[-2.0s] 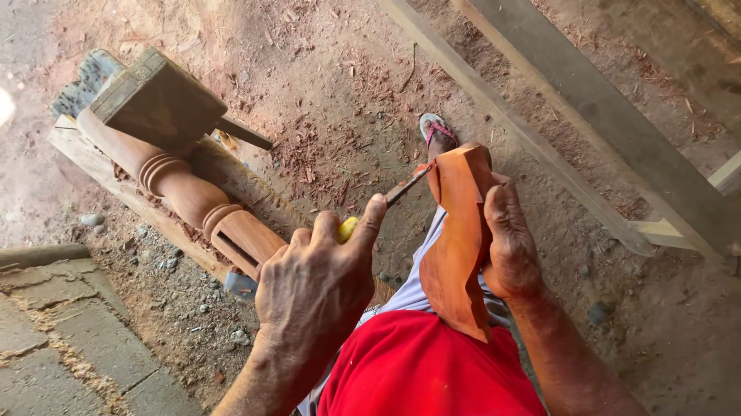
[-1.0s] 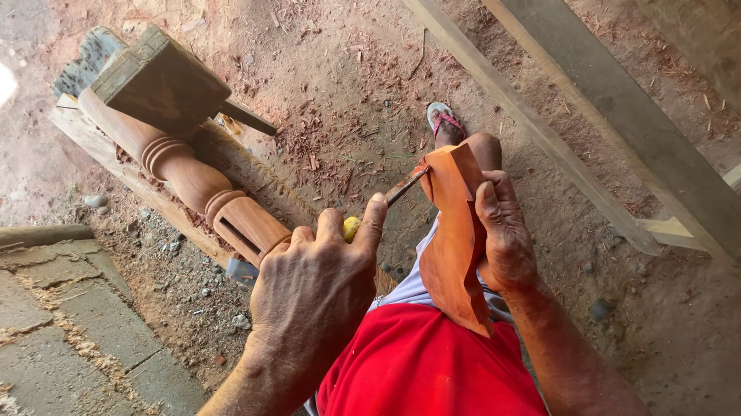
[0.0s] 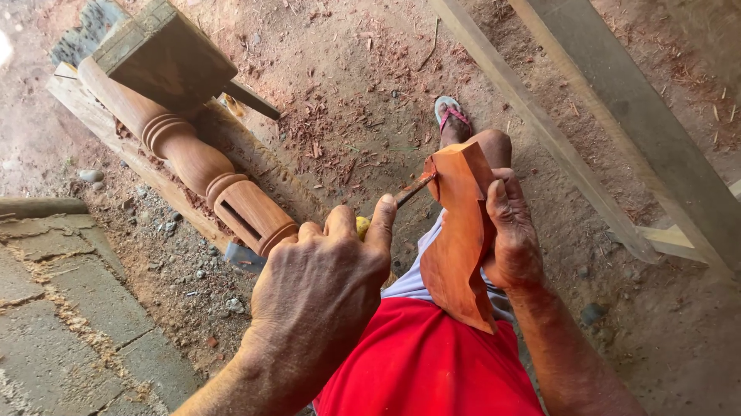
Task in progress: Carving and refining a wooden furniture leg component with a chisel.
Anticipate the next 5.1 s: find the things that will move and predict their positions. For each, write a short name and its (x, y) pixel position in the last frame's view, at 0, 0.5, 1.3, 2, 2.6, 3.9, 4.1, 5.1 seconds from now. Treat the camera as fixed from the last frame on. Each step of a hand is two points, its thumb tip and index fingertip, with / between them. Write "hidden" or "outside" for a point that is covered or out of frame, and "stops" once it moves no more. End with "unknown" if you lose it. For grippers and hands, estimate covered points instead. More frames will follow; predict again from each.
yellow-handled chisel: (358, 228) (360, 230) (363, 234) (362, 236) (366, 265) (326, 196) (328, 197) (348, 202)
curved reddish wooden leg piece: (461, 236) (459, 234) (459, 232) (459, 230) (461, 227) (463, 222) (464, 223) (484, 226)
left hand: (364, 251)/(383, 189) (365, 256)/(383, 194) (370, 258)/(377, 205) (373, 258)/(375, 210) (382, 269)/(374, 246) (374, 184)/(356, 180) (364, 187)/(357, 184) (384, 199)/(375, 199)
right hand: (500, 187)/(478, 182) (497, 185)/(483, 175) (503, 176)/(479, 174) (502, 172)/(481, 169) (505, 168)/(480, 158) (497, 162)/(454, 147) (493, 163)/(453, 143) (537, 173)/(455, 157)

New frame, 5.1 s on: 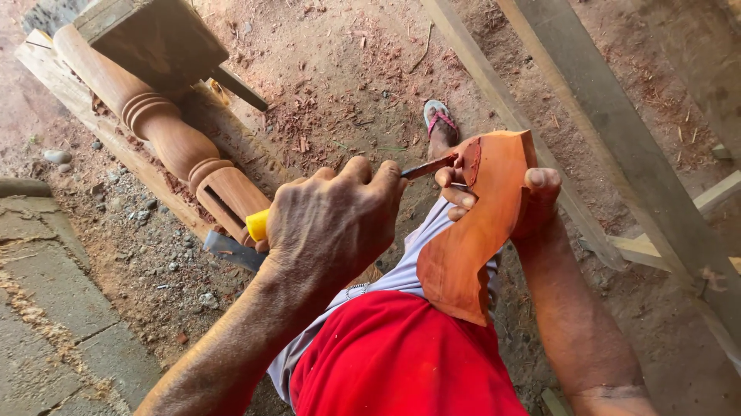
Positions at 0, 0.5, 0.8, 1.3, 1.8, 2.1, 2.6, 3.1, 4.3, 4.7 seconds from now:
yellow-handled chisel: (347, 194) (364, 180) (360, 182) (348, 186) (350, 193) (352, 199) (352, 203) (355, 209) (366, 223) (364, 227)
curved reddish wooden leg piece: (478, 226) (479, 225) (476, 226) (466, 228) (465, 228) (466, 228) (464, 226) (463, 225) stops
left hand: (384, 193)/(375, 193) (395, 182)/(387, 180) (393, 185)/(383, 179) (378, 186)/(367, 185) (379, 193)/(370, 185) (382, 194)/(371, 186) (381, 189)/(368, 203) (382, 185)/(366, 196) (390, 200)/(374, 203) (387, 215)/(373, 225)
right hand: (535, 177)/(452, 157) (531, 178)/(452, 155) (524, 181)/(454, 168) (504, 181)/(436, 162) (498, 181)/(434, 157) (498, 182)/(434, 154) (497, 179)/(434, 155) (498, 178)/(434, 157) (500, 171)/(436, 151) (503, 170)/(435, 150)

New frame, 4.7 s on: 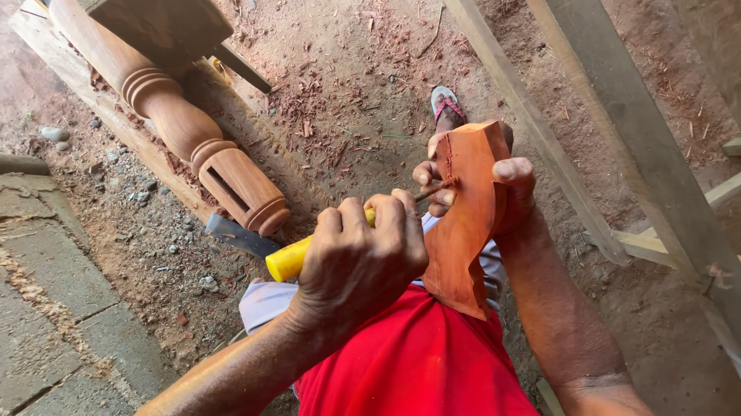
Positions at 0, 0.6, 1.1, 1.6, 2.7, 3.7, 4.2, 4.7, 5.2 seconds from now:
yellow-handled chisel: (364, 222) (354, 196) (369, 210) (376, 223) (384, 207) (361, 211) (375, 204) (379, 216) (353, 193)
left hand: (387, 210)/(373, 220) (397, 178)/(365, 195) (398, 181)/(375, 183) (405, 202)/(381, 195) (429, 169)/(389, 191) (393, 202)/(375, 207) (424, 171)/(381, 187) (405, 192)/(383, 200) (390, 182)/(372, 195)
right hand: (506, 169)/(437, 146) (508, 169)/(444, 156) (513, 170)/(448, 160) (515, 165)/(444, 152) (520, 163)/(447, 154) (517, 154)/(450, 145) (506, 160)/(442, 146) (508, 155)/(443, 145) (513, 162)/(447, 148)

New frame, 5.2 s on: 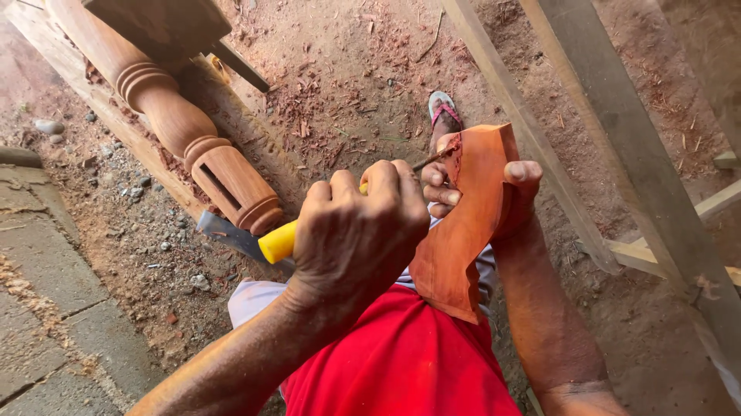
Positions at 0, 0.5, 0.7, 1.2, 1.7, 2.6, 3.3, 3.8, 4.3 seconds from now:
yellow-handled chisel: (357, 196) (360, 190) (364, 196) (370, 211) (351, 196) (343, 204) (381, 243) (388, 243) (360, 243)
left hand: (394, 187)/(376, 198) (420, 170)/(380, 193) (424, 176)/(379, 199) (410, 184)/(379, 195) (390, 183)/(368, 196) (381, 193)/(358, 204) (405, 236)/(403, 221) (412, 238)/(411, 224) (391, 229)/(391, 205)
right hand: (517, 171)/(451, 154) (510, 178)/(441, 144) (510, 178)/(443, 153) (507, 178)/(447, 164) (508, 178)/(438, 149) (503, 179)/(438, 153) (492, 191)/(447, 146) (478, 192)/(445, 145) (540, 182)/(458, 151)

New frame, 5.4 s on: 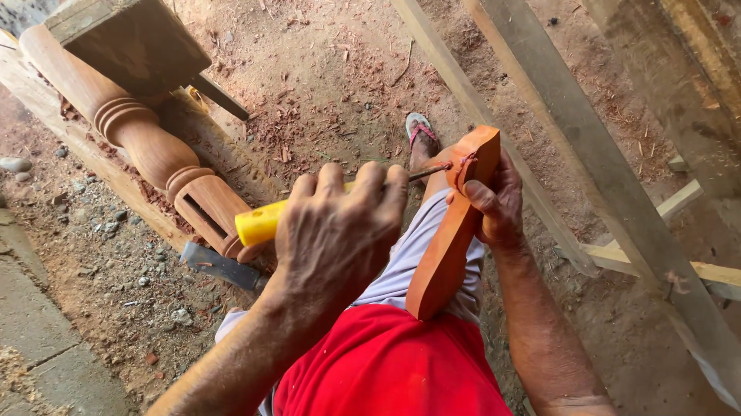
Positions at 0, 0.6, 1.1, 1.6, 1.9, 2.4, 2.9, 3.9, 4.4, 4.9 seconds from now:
yellow-handled chisel: (345, 194) (353, 154) (351, 149) (341, 169) (347, 200) (338, 168) (344, 187) (349, 218) (360, 226) (368, 232)
curved reddish wooden leg piece: (455, 225) (449, 227) (445, 227) (441, 229) (441, 227) (443, 227) (441, 227) (442, 225) stops
left hand: (382, 198)/(385, 170) (405, 166)/(384, 165) (400, 172)/(373, 172) (386, 180)/(360, 183) (386, 207)/(352, 212) (383, 172)/(357, 176) (378, 188)/(356, 191) (372, 218)/(362, 217) (388, 212)/(372, 214) (391, 224)/(386, 203)
right hand: (469, 187)/(473, 143) (461, 190)/(463, 148) (452, 192)/(453, 150) (445, 193)/(446, 150) (446, 189)/(449, 146) (451, 189)/(454, 142) (447, 189)/(449, 147) (447, 183)/(451, 142) (451, 178)/(455, 135) (455, 173)/(457, 138)

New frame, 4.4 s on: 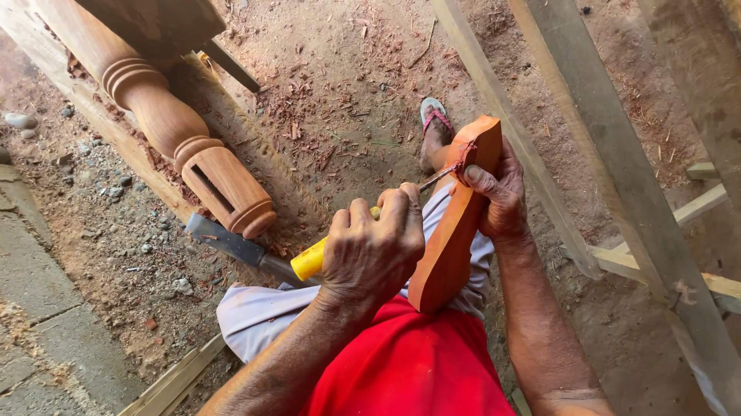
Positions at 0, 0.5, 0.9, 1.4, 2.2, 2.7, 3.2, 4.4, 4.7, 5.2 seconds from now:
yellow-handled chisel: (376, 214) (383, 221) (390, 226) (397, 218) (406, 212) (408, 212) (395, 215) (400, 184) (399, 198) (390, 169)
left hand: (406, 202)/(390, 203) (407, 214)/(404, 193) (413, 218)/(408, 196) (417, 211)/(411, 190) (430, 212)/(422, 191) (432, 209)/(424, 200) (418, 217)/(421, 195) (424, 185)/(413, 180) (425, 199)/(419, 189) (420, 171)/(411, 164)
right hand: (471, 171)/(478, 128) (476, 167)/(480, 131) (481, 164)/(486, 126) (486, 157)/(485, 128) (497, 146)/(491, 124) (499, 149)/(491, 133) (502, 149)/(492, 136) (492, 155)/(491, 131) (492, 153)/(491, 131) (488, 159)/(488, 132)

